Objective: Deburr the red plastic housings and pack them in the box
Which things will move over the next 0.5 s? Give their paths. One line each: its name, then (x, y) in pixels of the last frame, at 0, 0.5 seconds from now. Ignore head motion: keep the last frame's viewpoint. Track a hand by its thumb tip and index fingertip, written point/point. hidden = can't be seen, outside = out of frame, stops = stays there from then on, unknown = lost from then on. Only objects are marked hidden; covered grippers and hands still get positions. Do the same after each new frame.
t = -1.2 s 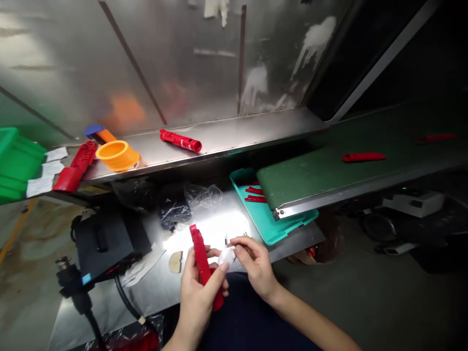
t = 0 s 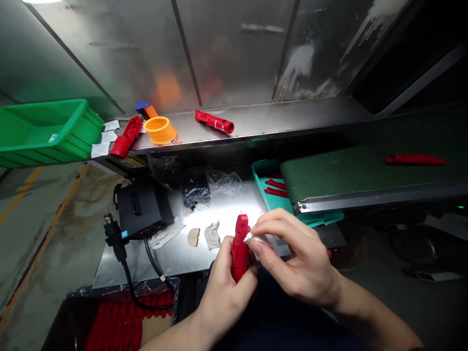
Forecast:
red plastic housing: (240, 250) (189, 265)
left hand: (258, 258)/(250, 248) (205, 250)/(196, 249)
right hand: (259, 244)/(251, 234) (230, 224)/(233, 222)

